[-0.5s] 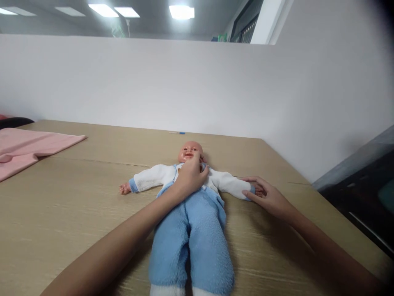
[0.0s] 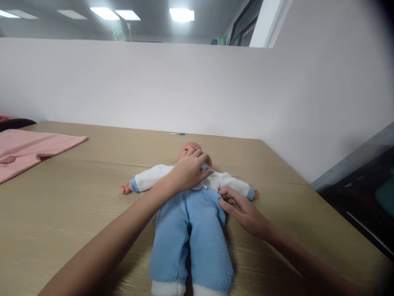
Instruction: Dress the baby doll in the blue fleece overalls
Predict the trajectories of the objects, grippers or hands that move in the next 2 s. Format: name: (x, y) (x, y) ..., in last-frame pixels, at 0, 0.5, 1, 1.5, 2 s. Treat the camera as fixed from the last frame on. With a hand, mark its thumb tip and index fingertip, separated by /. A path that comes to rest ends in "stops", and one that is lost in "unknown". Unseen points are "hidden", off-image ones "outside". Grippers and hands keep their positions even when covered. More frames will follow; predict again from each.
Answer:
left hand: (212, 172)/(209, 168) (220, 188)/(209, 188) (214, 186)/(210, 183) (225, 191)/(224, 172) (219, 184)/(218, 175)
right hand: (218, 200)/(218, 203) (218, 195)/(220, 190) (223, 193)/(224, 193) (245, 194)/(248, 183) (238, 189)/(236, 179)

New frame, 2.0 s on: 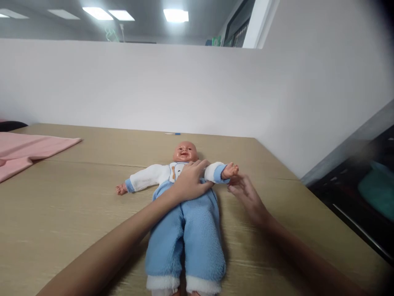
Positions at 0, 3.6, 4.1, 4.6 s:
baby doll in blue fleece overalls: (185, 203) hidden hidden (162, 191)
right hand: (231, 185)/(229, 176) (177, 187)/(176, 187) (194, 204)/(193, 202) (206, 209)/(207, 213)

